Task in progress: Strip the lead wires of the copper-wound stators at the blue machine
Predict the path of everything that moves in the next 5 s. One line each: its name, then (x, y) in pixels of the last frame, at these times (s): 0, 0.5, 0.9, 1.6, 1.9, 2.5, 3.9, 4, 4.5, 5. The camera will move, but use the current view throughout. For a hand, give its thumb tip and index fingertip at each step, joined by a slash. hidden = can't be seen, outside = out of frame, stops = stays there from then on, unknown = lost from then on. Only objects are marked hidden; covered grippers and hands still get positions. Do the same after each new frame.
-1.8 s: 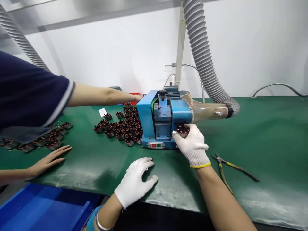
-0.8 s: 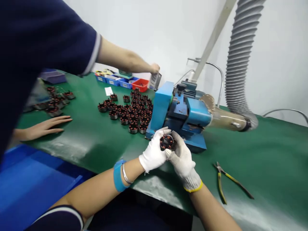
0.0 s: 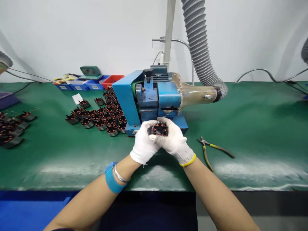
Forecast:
black copper-wound stator: (160, 130) (167, 120) (169, 119) (148, 129) (148, 129) (145, 132) (162, 126) (164, 123) (168, 119) (168, 119)
left hand: (165, 136)/(156, 123) (168, 125)/(164, 116) (169, 123)/(166, 115) (152, 137)/(152, 120) (156, 138)/(154, 121) (147, 139)/(146, 123) (172, 130)/(163, 118) (174, 127)/(165, 115) (178, 122)/(167, 114) (178, 123)/(167, 115)
right hand: (150, 134)/(158, 119) (160, 120)/(165, 113) (163, 117)/(166, 111) (151, 140)/(155, 117) (157, 136)/(151, 121) (164, 130)/(165, 114) (168, 122)/(163, 119) (171, 120)/(166, 117) (176, 116)/(169, 112) (176, 117)/(169, 113)

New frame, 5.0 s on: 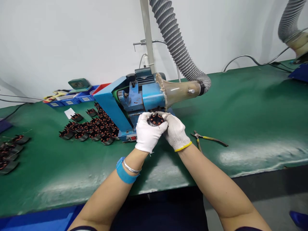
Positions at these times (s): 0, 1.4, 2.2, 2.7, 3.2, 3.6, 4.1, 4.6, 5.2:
black copper-wound stator: (66, 135) (55, 142) (84, 160) (149, 122) (153, 118) (142, 129) (136, 129) (139, 132) (148, 126)
left hand: (166, 123)/(155, 116) (76, 139)/(64, 137) (116, 150)/(103, 142) (157, 128)/(148, 117) (161, 119)/(153, 113) (156, 133)/(143, 121) (149, 134)/(139, 118) (150, 135)/(144, 124) (153, 132)/(149, 119)
right hand: (163, 117)/(156, 114) (142, 143)/(142, 141) (124, 172)/(124, 150) (146, 124)/(153, 116) (155, 112)/(159, 112) (140, 139)/(150, 117) (139, 137)/(143, 121) (148, 126)/(148, 127) (141, 131)/(148, 119)

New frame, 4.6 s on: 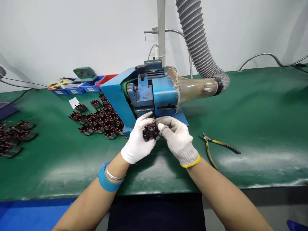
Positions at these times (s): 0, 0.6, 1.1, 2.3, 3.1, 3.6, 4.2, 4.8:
black copper-wound stator: (151, 132) (159, 125) (167, 119) (145, 133) (139, 130) (143, 133) (144, 136) (152, 137)
left hand: (158, 134)/(154, 121) (161, 131)/(157, 116) (168, 122)/(165, 110) (153, 142)/(150, 124) (151, 139)/(144, 121) (151, 141)/(145, 123) (150, 142)/(145, 127) (157, 142)/(149, 129)
right hand: (158, 125)/(157, 125) (150, 129)/(156, 116) (163, 117)/(165, 110) (166, 126)/(167, 111) (164, 133)/(166, 109) (166, 133)/(161, 117) (174, 125)/(169, 122) (162, 121)/(162, 122)

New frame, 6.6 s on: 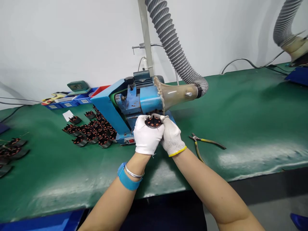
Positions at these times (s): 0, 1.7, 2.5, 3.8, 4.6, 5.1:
black copper-wound stator: (154, 122) (4, 167) (4, 167) (4, 167) hidden hidden
black copper-wound stator: (80, 141) (80, 141) (80, 162) (151, 122) (136, 139) (142, 133)
left hand: (162, 122)/(151, 119) (60, 168)/(36, 177) (97, 158)/(88, 155) (159, 129)/(148, 119) (141, 149)/(145, 131) (150, 139)/(140, 124)

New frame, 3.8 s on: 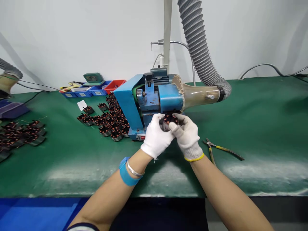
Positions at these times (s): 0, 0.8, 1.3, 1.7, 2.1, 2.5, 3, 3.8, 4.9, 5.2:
black copper-wound stator: (169, 121) (155, 137) (158, 131) (167, 125) (173, 120) (170, 119) (167, 123) (153, 134) (150, 136) (151, 137)
left hand: (176, 129)/(165, 118) (159, 148)/(162, 129) (165, 139)/(156, 122) (165, 130)/(165, 115) (172, 124)/(170, 113) (170, 123)/(168, 113) (168, 129)/(165, 115) (154, 148)/(157, 125) (154, 145)/(150, 127) (153, 149)/(153, 129)
right hand: (169, 123)/(172, 116) (160, 139)/(154, 132) (161, 127)/(164, 120) (162, 123)/(165, 116) (168, 120)/(169, 114) (168, 119)/(167, 115) (162, 125)/(165, 116) (163, 141)/(153, 123) (165, 137)/(159, 131) (165, 139)/(157, 127)

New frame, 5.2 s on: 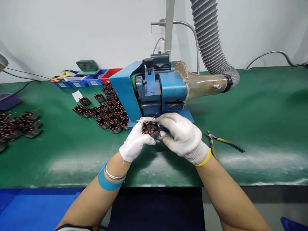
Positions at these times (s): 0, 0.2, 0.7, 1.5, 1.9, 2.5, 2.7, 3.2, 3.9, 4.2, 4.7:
black copper-wound stator: (151, 129) (153, 131) (151, 130) (158, 131) (167, 118) (166, 112) (166, 113) (167, 114) (59, 148) stops
left hand: (154, 141)/(154, 121) (155, 144)/(157, 124) (155, 139)/(152, 120) (171, 137)/(158, 122) (178, 120)/(167, 110) (179, 114)/(170, 107) (178, 114)/(169, 106) (178, 118)/(170, 108) (77, 150)/(51, 155) (89, 136)/(74, 135) (80, 107)/(75, 109)
right hand: (167, 131)/(158, 119) (167, 127)/(162, 123) (172, 125)/(169, 128) (181, 111)/(179, 112) (175, 114)/(170, 111) (178, 109)/(172, 105) (178, 109)/(172, 105) (179, 111)/(173, 108) (161, 134)/(156, 132) (152, 143)/(147, 140) (148, 145)/(144, 144)

